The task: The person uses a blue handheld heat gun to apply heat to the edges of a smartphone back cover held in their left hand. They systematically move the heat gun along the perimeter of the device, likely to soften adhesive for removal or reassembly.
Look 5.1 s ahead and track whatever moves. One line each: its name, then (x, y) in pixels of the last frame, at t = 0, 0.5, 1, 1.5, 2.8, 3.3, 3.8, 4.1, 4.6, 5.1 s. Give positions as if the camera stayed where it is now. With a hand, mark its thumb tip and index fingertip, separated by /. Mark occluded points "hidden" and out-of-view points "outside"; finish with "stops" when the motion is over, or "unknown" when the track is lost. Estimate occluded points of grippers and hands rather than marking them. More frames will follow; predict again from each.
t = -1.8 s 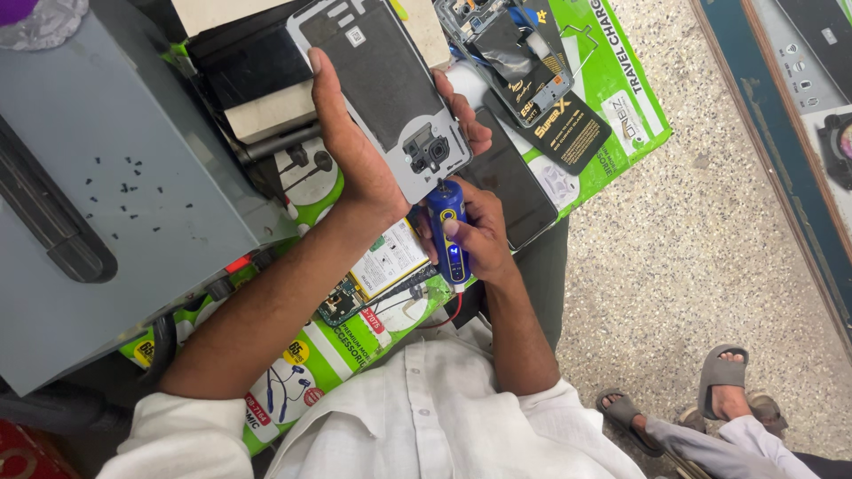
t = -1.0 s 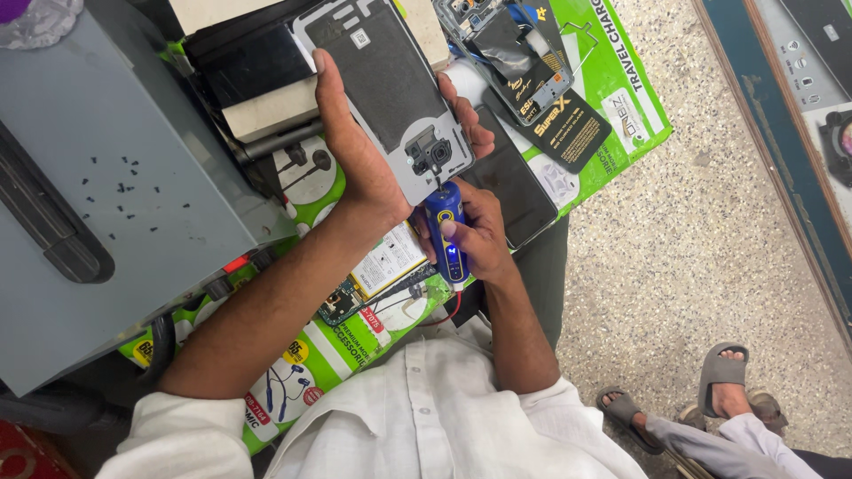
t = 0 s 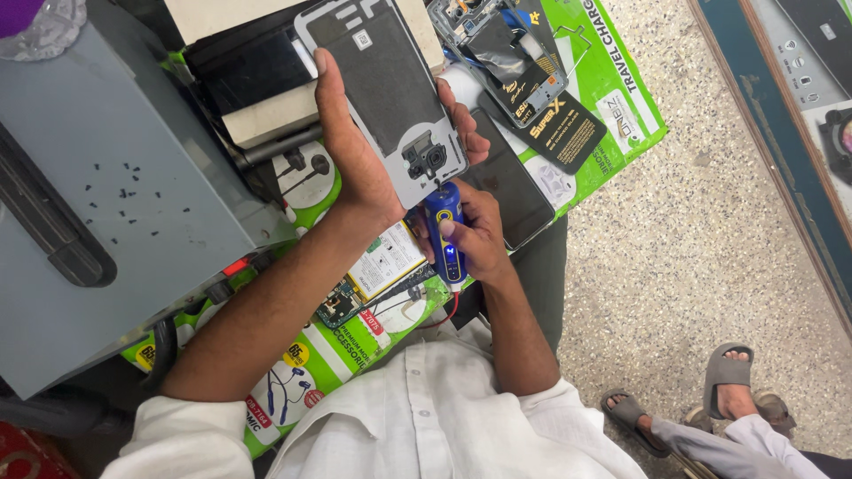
left hand: (309, 51)/(439, 91) (312, 59)/(438, 90) (307, 50)/(438, 88) (311, 47)/(444, 95) (309, 42)/(442, 93) (315, 46)/(447, 104) (319, 44)/(453, 109) (326, 45)/(455, 112) stops

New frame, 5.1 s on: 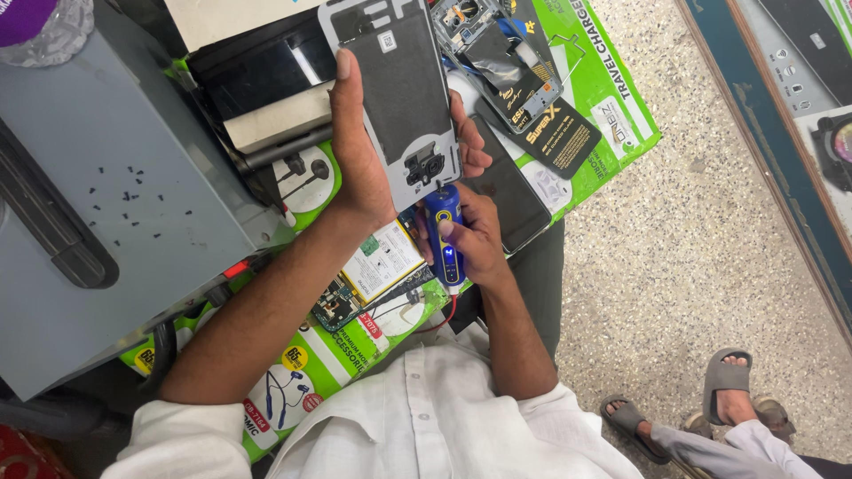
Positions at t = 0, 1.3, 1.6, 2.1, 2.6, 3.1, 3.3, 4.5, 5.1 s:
gray smartphone back cover: (391, 97) (388, 95) (391, 97) (390, 99) (382, 98) (402, 103) (412, 105) (421, 108) (429, 106)
left hand: (329, 54)/(455, 117) (322, 48)/(451, 117) (324, 52)/(454, 112) (326, 55)/(455, 112) (314, 68)/(445, 100) (343, 92)/(461, 131) (370, 105)/(467, 133) (375, 117)/(473, 128) (392, 129)/(475, 131)

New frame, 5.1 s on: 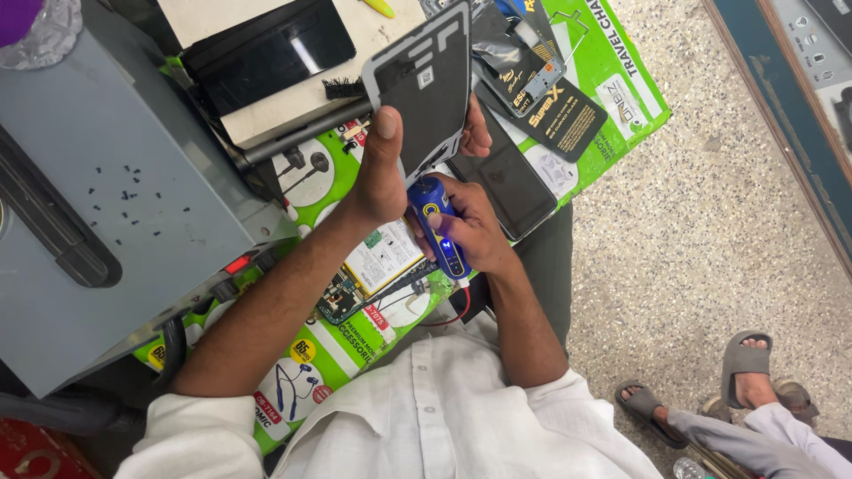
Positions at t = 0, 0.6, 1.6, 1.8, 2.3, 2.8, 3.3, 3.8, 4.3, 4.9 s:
gray smartphone back cover: (421, 93) (413, 92) (373, 84) (373, 84) (385, 83) (406, 83) (461, 83) (445, 91) (433, 90) (412, 80)
left hand: (380, 118)/(472, 118) (366, 107)/(470, 121) (303, 54)/(433, 77) (302, 46)/(435, 79) (319, 52)/(450, 90) (368, 94)/(463, 102) (422, 153)/(483, 120) (399, 147)/(479, 114) (390, 137)/(474, 125) (359, 102)/(467, 114)
right hand: (432, 219)/(417, 215) (433, 219)/(418, 215) (433, 223)/(412, 211) (432, 222)/(413, 214) (433, 218)/(413, 207) (433, 214)/(412, 206) (436, 216)/(415, 205) (437, 212)/(415, 198) (436, 215)/(416, 206) (433, 213)/(417, 214)

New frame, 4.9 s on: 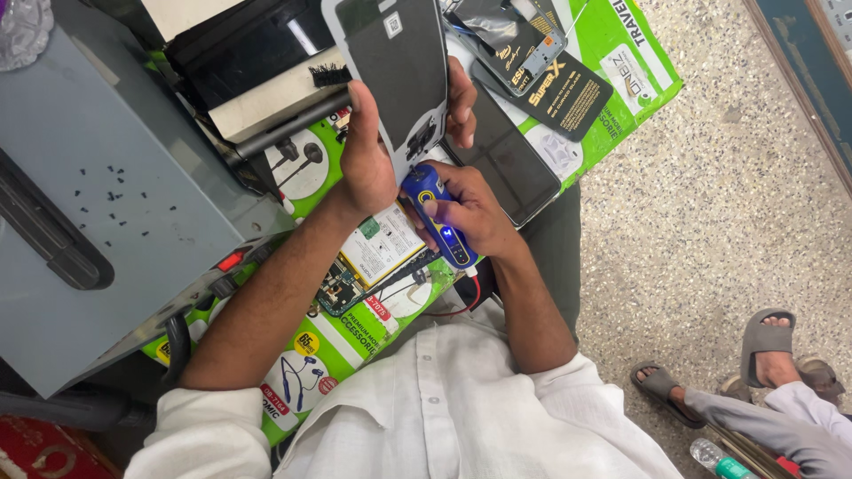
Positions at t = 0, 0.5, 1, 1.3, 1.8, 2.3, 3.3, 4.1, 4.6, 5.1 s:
gray smartphone back cover: (397, 67) (414, 72) (401, 72) (408, 76) (420, 78) (398, 71) (373, 68) (365, 62) (360, 58) (363, 68)
left hand: (341, 91)/(458, 100) (361, 100)/(461, 111) (353, 106)/(458, 105) (359, 114)/(462, 110) (376, 122)/(464, 107) (353, 103)/(453, 101) (308, 75)/(436, 88) (301, 54)/(427, 69) (308, 59)/(426, 57) (303, 60)/(421, 63)
right hand: (428, 204)/(413, 205) (432, 202)/(412, 192) (429, 204)/(410, 202) (434, 202)/(412, 196) (428, 212)/(410, 207) (430, 205)/(409, 203) (432, 204)/(409, 198) (442, 189)/(425, 174) (435, 210)/(410, 190) (432, 213)/(412, 200)

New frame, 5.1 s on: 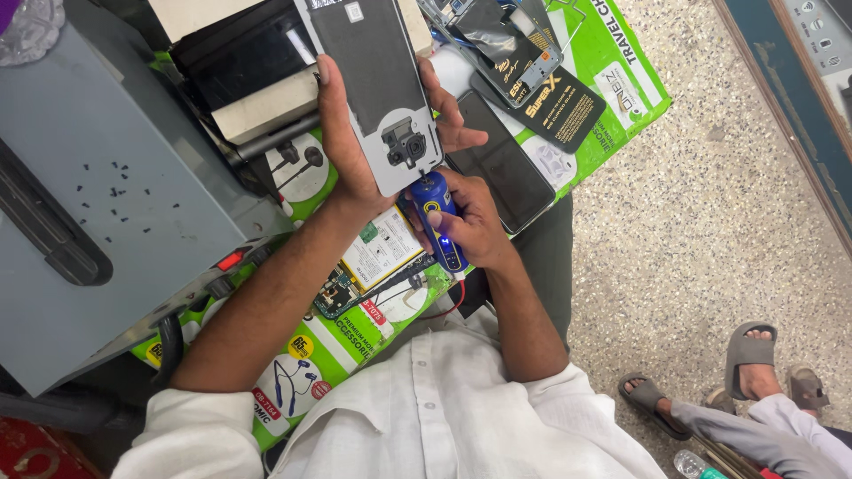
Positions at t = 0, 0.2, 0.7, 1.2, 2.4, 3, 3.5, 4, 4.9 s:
gray smartphone back cover: (370, 73) (365, 73) (370, 73) (366, 73) (362, 73) (361, 72) (360, 73) (352, 74) (369, 109)
blue handheld heat gun: (438, 222) (438, 222) (442, 220) (442, 218) (442, 218) (444, 218) (445, 217) (457, 211) (440, 245)
left hand: (311, 63)/(427, 70) (310, 69)/(429, 87) (310, 69)/(433, 94) (304, 70)/(428, 95) (303, 69)/(427, 93) (303, 72)/(425, 96) (299, 70)/(422, 99) (290, 66)/(413, 92) (313, 92)/(416, 98)
right hand: (434, 218)/(412, 204) (435, 216)/(413, 201) (437, 212)/(417, 195) (436, 210)/(416, 191) (436, 208)/(416, 189) (436, 206)/(418, 190) (439, 206)/(421, 188) (456, 201)/(434, 177) (436, 235)/(417, 213)

